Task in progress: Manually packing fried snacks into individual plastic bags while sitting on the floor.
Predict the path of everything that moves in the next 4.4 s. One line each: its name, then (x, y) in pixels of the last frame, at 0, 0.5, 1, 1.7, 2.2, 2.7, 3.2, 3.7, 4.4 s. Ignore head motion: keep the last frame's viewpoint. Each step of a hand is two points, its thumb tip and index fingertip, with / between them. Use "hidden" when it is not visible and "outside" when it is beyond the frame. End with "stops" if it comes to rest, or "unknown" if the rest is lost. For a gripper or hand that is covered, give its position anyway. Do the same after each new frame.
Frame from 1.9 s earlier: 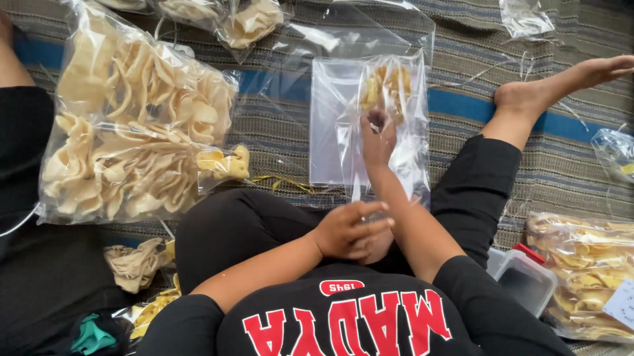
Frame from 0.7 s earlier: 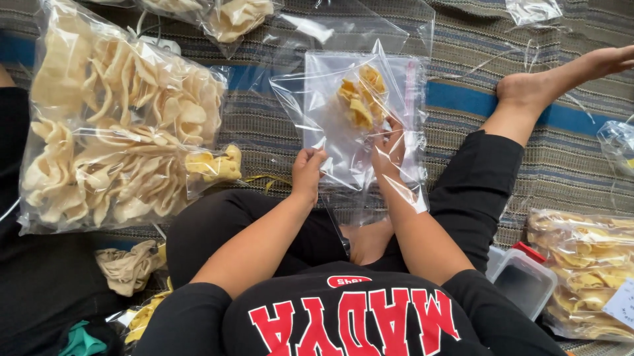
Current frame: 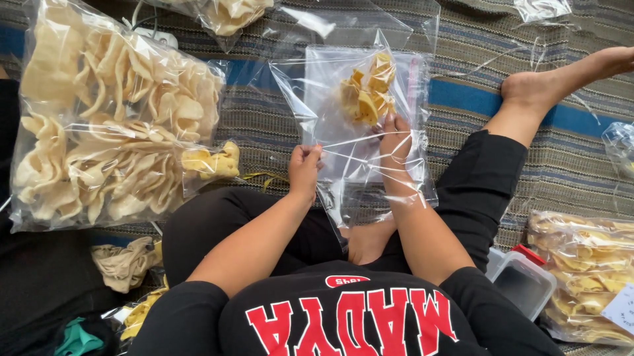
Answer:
large clear plastic bag: (357, 127) (350, 124) (354, 117) (358, 106) (357, 103) (358, 111) (368, 140) stops
small packet of yellow crackers: (365, 95) (362, 92) (365, 77) (376, 66) (376, 63) (377, 71) stops
left hand: (320, 147)/(316, 152) (314, 143)/(313, 150) (320, 141)/(319, 150) (310, 144)/(311, 156) (310, 146)/(308, 156) (303, 147)/(297, 146) outside outside outside
right hand: (390, 113)/(385, 114) (366, 124)/(380, 130) (334, 128)/(341, 111) (338, 110)/(340, 82) (342, 125)/(344, 94) (359, 220)/(362, 189) (364, 228)/(351, 219) (372, 235)/(357, 229) (372, 239)/(356, 233)

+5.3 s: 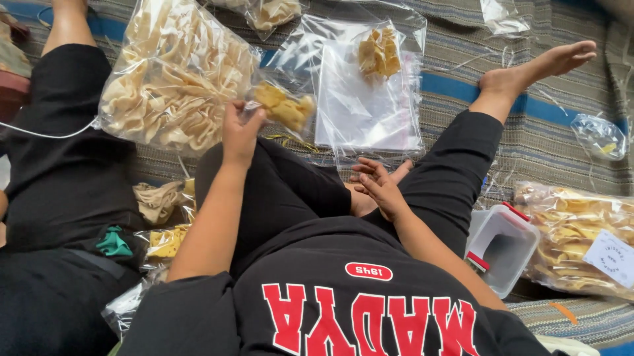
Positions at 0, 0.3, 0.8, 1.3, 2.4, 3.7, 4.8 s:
large clear plastic bag: (371, 89) (371, 89) (371, 89) (371, 89) (371, 87) (362, 75) (369, 87)
small packet of yellow crackers: (282, 105) (352, 166) (344, 174) (347, 170) (459, 163) (359, 66) (359, 52)
left hand: (262, 111)/(247, 106) (332, 163)/(329, 150) (336, 166)/(341, 149) (325, 135)/(337, 141) (354, 157)/(354, 158) (354, 138)/(374, 130) (354, 153)/(361, 134)
right hand: (362, 175)/(362, 158) (373, 170)/(373, 158) (376, 165)/(366, 157) (381, 160)/(369, 157) (482, 181)/(478, 172) (355, 84)/(383, 89) (375, 170)/(367, 170)

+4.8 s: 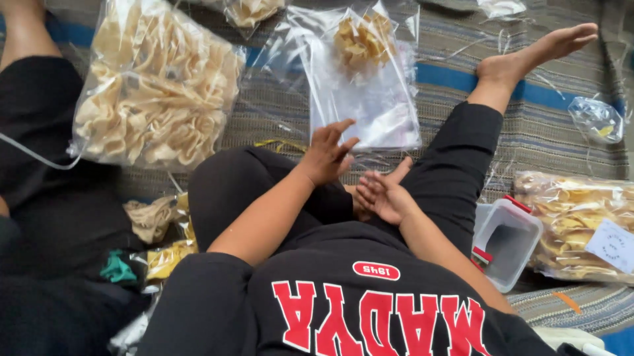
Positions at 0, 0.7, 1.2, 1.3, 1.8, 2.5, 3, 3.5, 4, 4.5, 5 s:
small packet of yellow crackers: (182, 215) (182, 223) (177, 181) (199, 163) (345, 171) (344, 190) (360, 208) (351, 189) (352, 194) (332, 174) (390, 149)
left hand: (351, 158)/(358, 140) (180, 215)/(161, 207) (167, 184)/(159, 184) (183, 168)/(170, 143) (323, 159)/(318, 158) (345, 184)/(339, 165) (353, 189)/(366, 177) (324, 165)/(344, 157) (351, 193)/(352, 175) (335, 174)/(329, 159) (345, 153)/(338, 145)
right hand: (374, 174)/(365, 173) (363, 177)/(358, 174) (364, 178)/(359, 174) (363, 178)/(358, 175) (363, 189)/(364, 171) (357, 198)/(361, 172) (386, 186)/(386, 180) (362, 206)/(379, 163) (370, 194)/(366, 185) (359, 199)/(361, 174) (401, 175)/(415, 155)

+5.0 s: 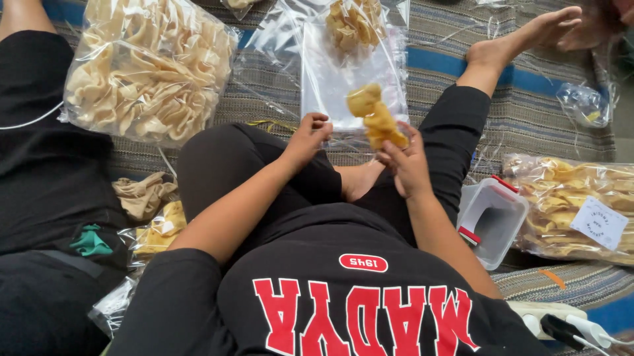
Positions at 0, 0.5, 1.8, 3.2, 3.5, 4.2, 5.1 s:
large clear plastic bag: (354, 65) (354, 60) (348, 27) (354, 24) (353, 37) (347, 71) (347, 71)
small packet of yellow crackers: (376, 119) (441, 154) (331, 54) (341, 25) stops
small packet of yellow crackers: (171, 217) (171, 217) (171, 217) (171, 217) (171, 217) (171, 217) (143, 193)
left hand: (333, 124)/(327, 118) (341, 133)/(347, 130) (342, 119)/(358, 111) (330, 115)/(349, 106) (329, 118)/(349, 106) (204, 139)/(197, 133) (140, 190)/(93, 152)
right hand: (387, 143)/(401, 124) (464, 166)/(467, 155) (327, 73)/(343, 70) (335, 57)/(341, 32) (355, 108)/(347, 82) (336, 169)/(337, 158) (340, 181)/(337, 168)

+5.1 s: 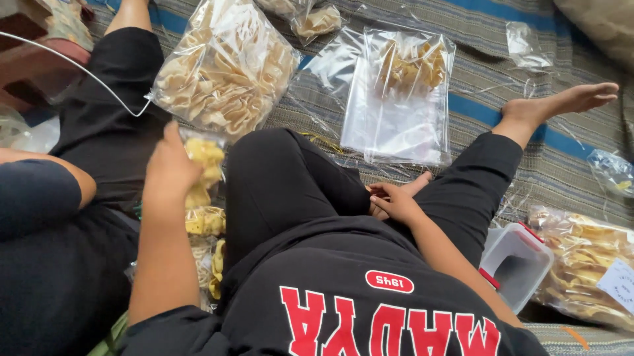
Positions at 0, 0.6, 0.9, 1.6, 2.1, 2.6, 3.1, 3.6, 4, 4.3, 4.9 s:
small packet of yellow crackers: (201, 168) (346, 164) (355, 193) (364, 170) (356, 160) (369, 148) (361, 164) (381, 175) (363, 167) (136, 70) (64, 88)
left hand: (198, 166)/(170, 124) (346, 196)/(353, 135) (345, 215)/(368, 150) (369, 204)/(369, 147) (356, 178)/(356, 130) (347, 161)/(327, 111) (358, 178)/(359, 138) (352, 163)/(349, 141) (354, 160)/(358, 146) (111, 67)/(114, 58) (14, 85)/(44, 68)
right hand: (371, 197)/(370, 186) (412, 188)/(413, 139) (374, 194)/(373, 177) (444, 168)/(448, 137) (429, 180)/(430, 143) (386, 180)/(406, 156) (408, 185)/(417, 155) (406, 205)/(413, 168) (382, 196)/(397, 159) (369, 192)/(369, 168) (359, 197)/(355, 177)

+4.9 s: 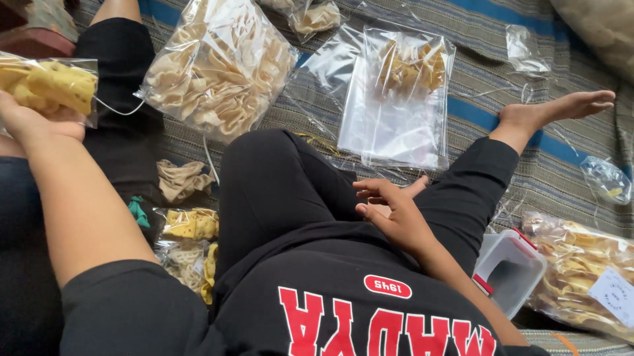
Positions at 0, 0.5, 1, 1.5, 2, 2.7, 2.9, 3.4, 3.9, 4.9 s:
small packet of yellow crackers: (48, 89) (56, 132) (45, 121) hidden hidden (64, 139) (64, 139) (64, 139) hidden hidden
small packet of yellow crackers: (190, 223) (190, 223) (190, 223) (204, 226) (222, 137) (396, 181) (388, 193) (392, 196) (385, 201) (359, 159)
left hand: outside/(26, 68) (21, 118)/(7, 143) (34, 120)/outside (203, 227)/(215, 205) (229, 168)/(189, 98) (358, 178)/(329, 104) (368, 195)/(379, 153) (360, 168)/(380, 158) (345, 154)/(370, 162) (351, 165)/(350, 140)
right hand: (360, 207)/(355, 185) (355, 213)/(349, 192) (353, 216)/(347, 195) (346, 219)/(343, 198) (352, 221)/(345, 200) (419, 207)/(417, 176) (411, 215)/(415, 178) (445, 191)/(432, 180) (444, 191)/(429, 180) (393, 199)/(394, 170)

